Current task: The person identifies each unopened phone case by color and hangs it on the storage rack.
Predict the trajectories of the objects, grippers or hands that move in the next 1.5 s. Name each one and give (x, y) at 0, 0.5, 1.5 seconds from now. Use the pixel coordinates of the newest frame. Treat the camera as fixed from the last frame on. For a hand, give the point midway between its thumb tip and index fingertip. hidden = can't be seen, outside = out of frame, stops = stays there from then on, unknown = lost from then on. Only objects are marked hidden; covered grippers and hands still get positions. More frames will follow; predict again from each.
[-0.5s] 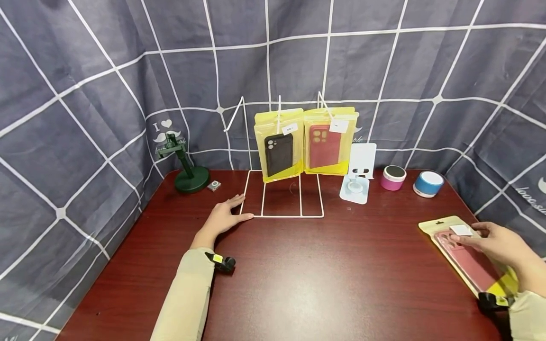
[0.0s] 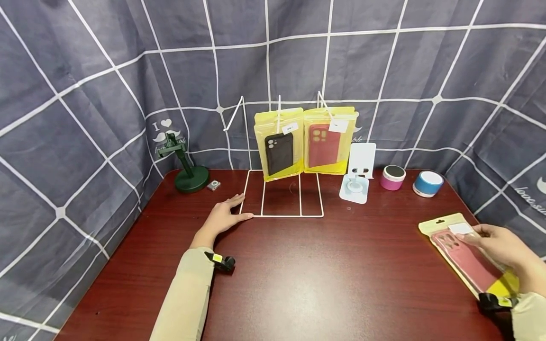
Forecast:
pink phone case in yellow packaging: (467, 256) (432, 229) (344, 162)

